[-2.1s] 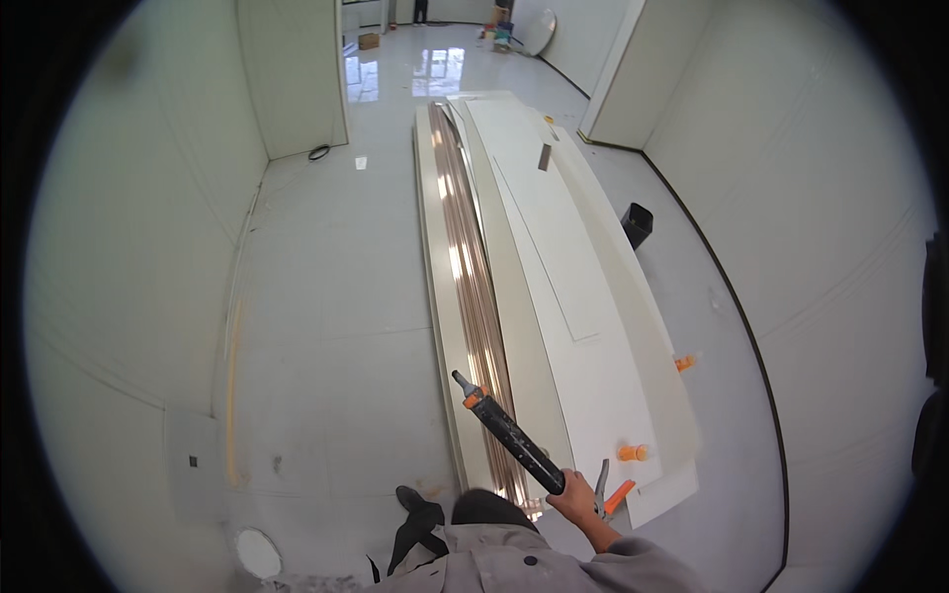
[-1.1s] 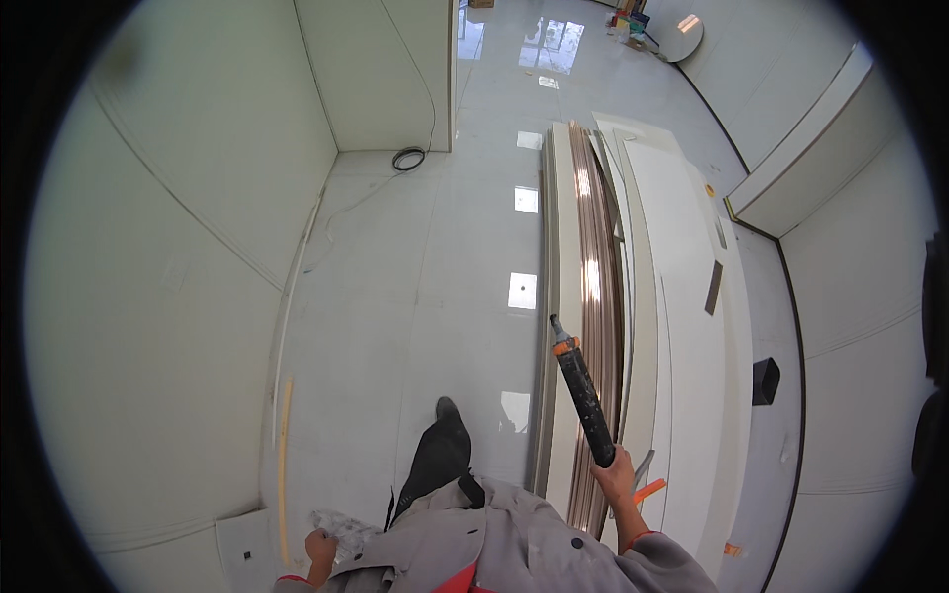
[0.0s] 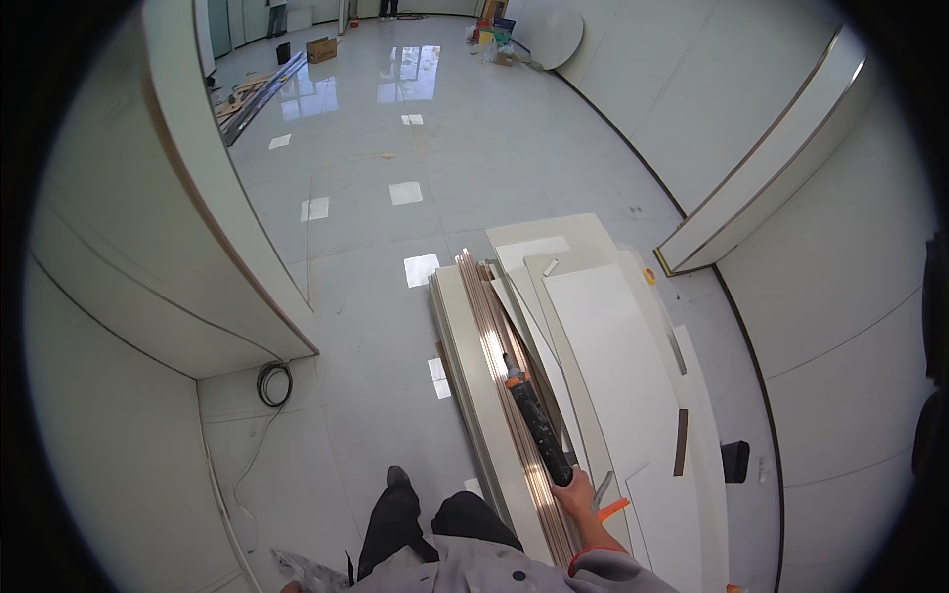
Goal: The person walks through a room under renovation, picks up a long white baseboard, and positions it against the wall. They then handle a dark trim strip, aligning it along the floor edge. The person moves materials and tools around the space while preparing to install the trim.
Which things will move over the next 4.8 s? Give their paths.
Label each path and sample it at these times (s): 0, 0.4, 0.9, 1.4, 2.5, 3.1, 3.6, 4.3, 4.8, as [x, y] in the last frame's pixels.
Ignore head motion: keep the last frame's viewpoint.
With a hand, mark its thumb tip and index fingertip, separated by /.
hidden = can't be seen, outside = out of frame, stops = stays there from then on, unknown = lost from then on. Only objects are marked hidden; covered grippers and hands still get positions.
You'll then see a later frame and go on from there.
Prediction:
black caulking gun: [541, 430] [577, 338] [584, 334] [593, 336] [569, 327] [569, 327] [569, 327] hidden hidden
clear plastic bag of clips: [308, 571] [309, 477] [361, 452] [353, 451] [393, 419] [393, 419] [393, 419] hidden hidden
left hand: [309, 589]/[302, 591] [296, 489]/[290, 492] [346, 454]/[336, 455] [347, 456]/[339, 457] [371, 483]/[371, 486] [340, 584]/[345, 585] [349, 585]/[354, 587] outside outside
right hand: [555, 488]/[569, 474] [580, 394]/[592, 386] [589, 381]/[598, 375] [603, 379]/[616, 371] [518, 453]/[523, 434] [456, 432]/[458, 411] [454, 409]/[460, 389] [332, 466]/[333, 455] [260, 519]/[260, 509]

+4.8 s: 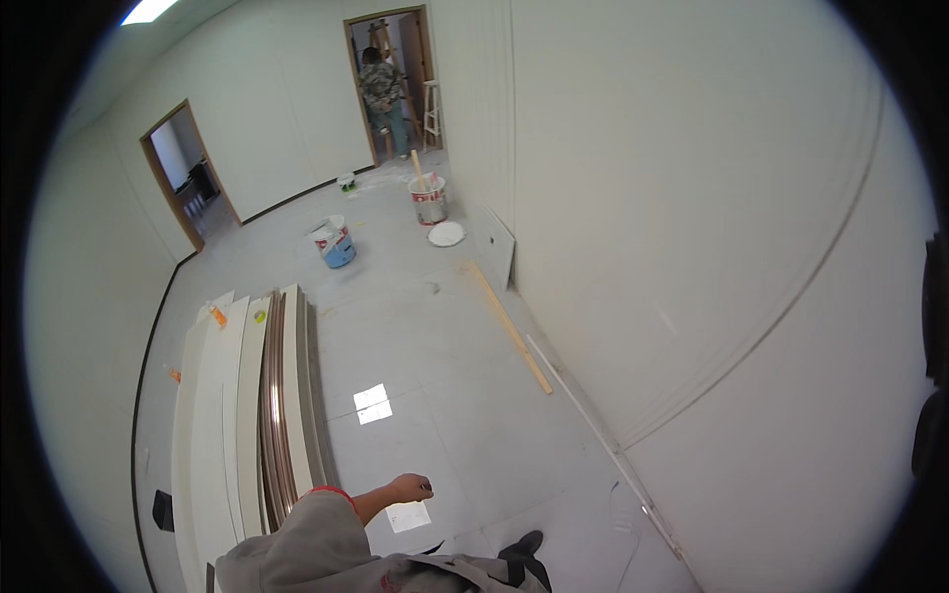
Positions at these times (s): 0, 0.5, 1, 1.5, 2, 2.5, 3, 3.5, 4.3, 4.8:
left hand: [429, 497]/[425, 494] [366, 487]/[363, 494] [371, 303]/[371, 309] [374, 277]/[375, 283] [354, 204]/[355, 209] [368, 209]/[369, 212] [338, 205]/[339, 208] [345, 191]/[346, 194] [358, 198]/[360, 201] [334, 196]/[336, 200]
right hand: outside [636, 444]/[638, 445] [550, 332]/[553, 333] [491, 194]/[495, 197] [477, 188]/[480, 191] [458, 153]/[461, 156] [434, 139]/[437, 142] [433, 147]/[437, 149] [402, 149]/[404, 152] [397, 151]/[399, 153]

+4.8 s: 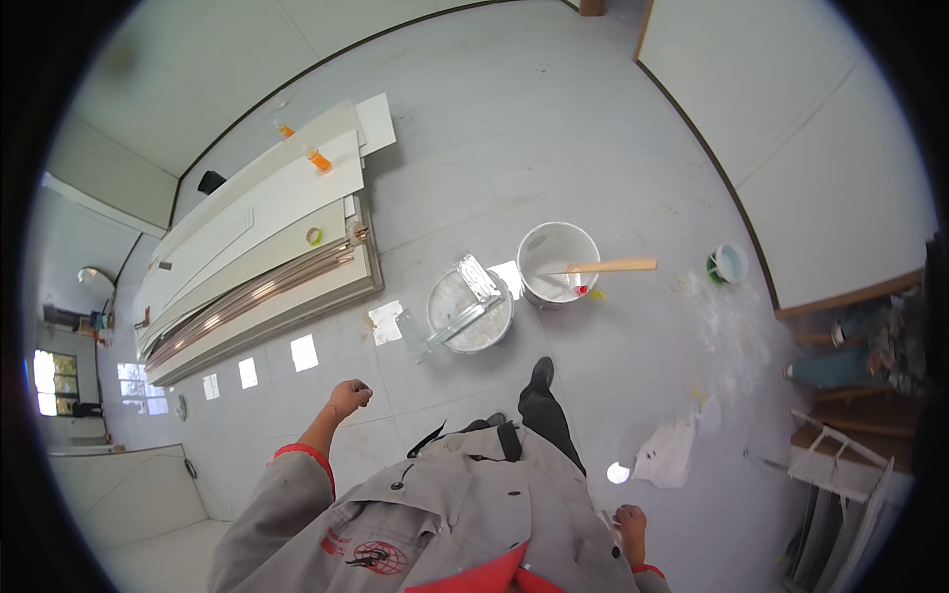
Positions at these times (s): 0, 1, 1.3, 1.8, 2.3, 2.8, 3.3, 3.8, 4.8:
left hand: [369, 393]/[367, 396] [389, 466]/[393, 472] [354, 409]/[358, 419] [297, 361]/[299, 369] [340, 160]/[339, 167] [334, 276]/[331, 285] [347, 266]/[348, 273] [372, 376]/[381, 382] [448, 432]/[455, 427]
right hand: [620, 509]/[620, 507] [600, 226]/[601, 225] [518, 198]/[522, 197] [498, 191]/[504, 190] [558, 345]/[561, 347] [565, 230]/[573, 233] [574, 246]/[582, 248] [540, 181]/[537, 180] [294, 342]/[297, 342]

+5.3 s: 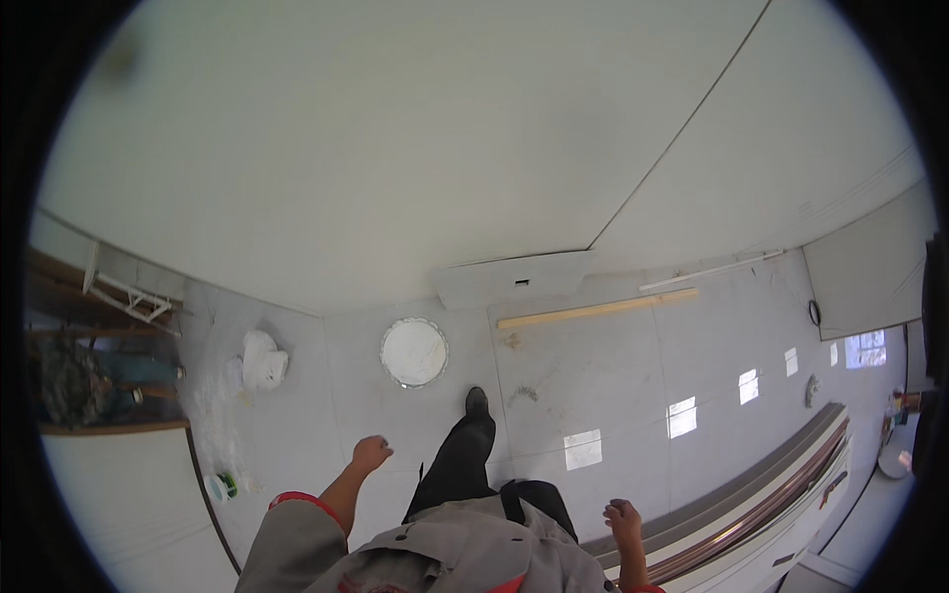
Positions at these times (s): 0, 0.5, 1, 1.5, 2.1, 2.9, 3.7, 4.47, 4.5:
white panel with small cutout: [516, 280] [516, 280] [516, 280] [513, 275] [517, 297] [615, 397] [590, 584] [473, 568] [471, 566]
left hand: [391, 452]/[385, 448] [498, 423]/[496, 414] [501, 453]/[499, 450] [486, 458]/[487, 450] [490, 432]/[488, 429] [459, 475]/[467, 470] [538, 484]/[546, 491] [521, 490]/[523, 497] [520, 489]/[522, 496]
right hand: [611, 510]/[612, 504] [551, 358]/[544, 359] [526, 278]/[521, 278] [536, 283]/[519, 281] [534, 306]/[527, 304] [609, 410]/[602, 402] [576, 579]/[577, 572] [456, 553]/[467, 548] [454, 551]/[466, 547]

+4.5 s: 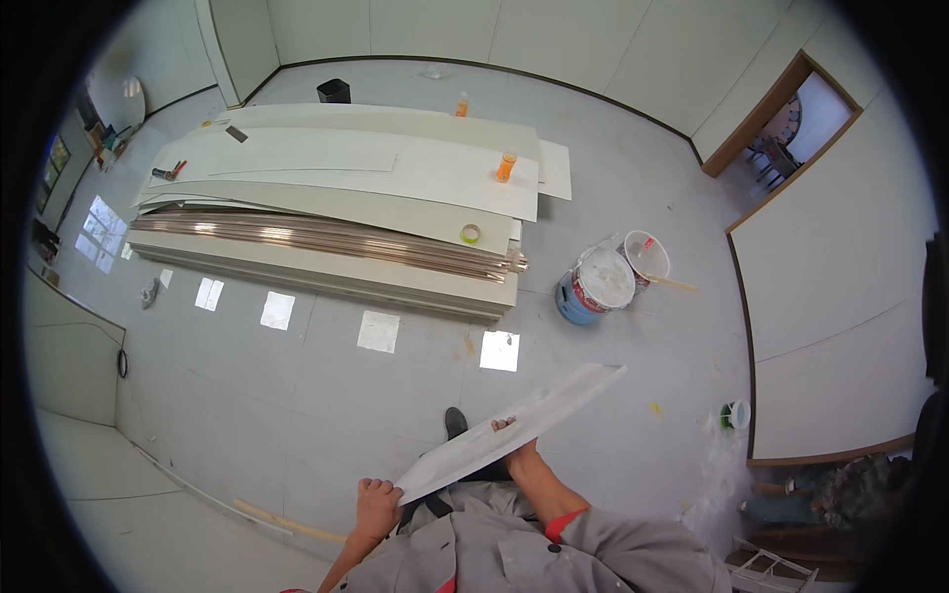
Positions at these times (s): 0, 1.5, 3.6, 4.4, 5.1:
white panel with small cutout: [509, 427] [537, 374] [795, 326] [786, 305] [753, 289]
left hand: [399, 505]/[400, 496] [419, 367]/[426, 360] [775, 287]/[775, 288] [763, 271]/[765, 272] [729, 260]/[732, 262]
right hand: [531, 415]/[513, 420] [540, 402]/[532, 391] [771, 365]/[770, 357] [766, 330]/[768, 324] [743, 302]/[743, 298]

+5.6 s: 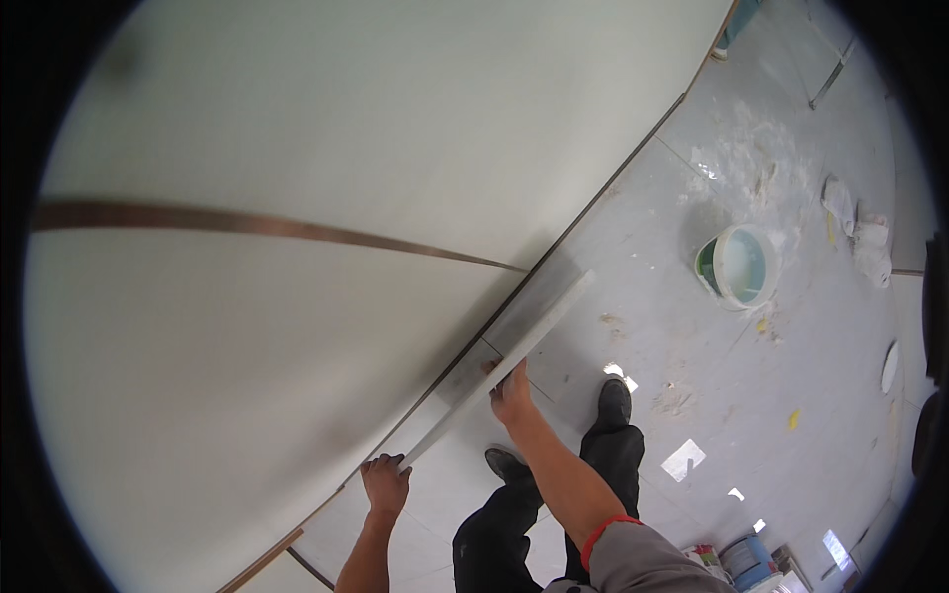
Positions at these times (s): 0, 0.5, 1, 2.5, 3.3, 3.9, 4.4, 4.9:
white panel with small cutout: [494, 369] [518, 266] [512, 252] [513, 232] [515, 235] [515, 235] hidden hidden
left hand: [409, 470]/[402, 459] [415, 381]/[402, 369] [396, 363]/[381, 345] [429, 454]/[410, 440] [438, 562]/[416, 523] [742, 494]/[698, 491] unknown
right hand: [522, 350]/[500, 358] [545, 248]/[520, 254] [540, 235]/[514, 247] [546, 206]/[524, 232] [825, 546]/[812, 546] unknown

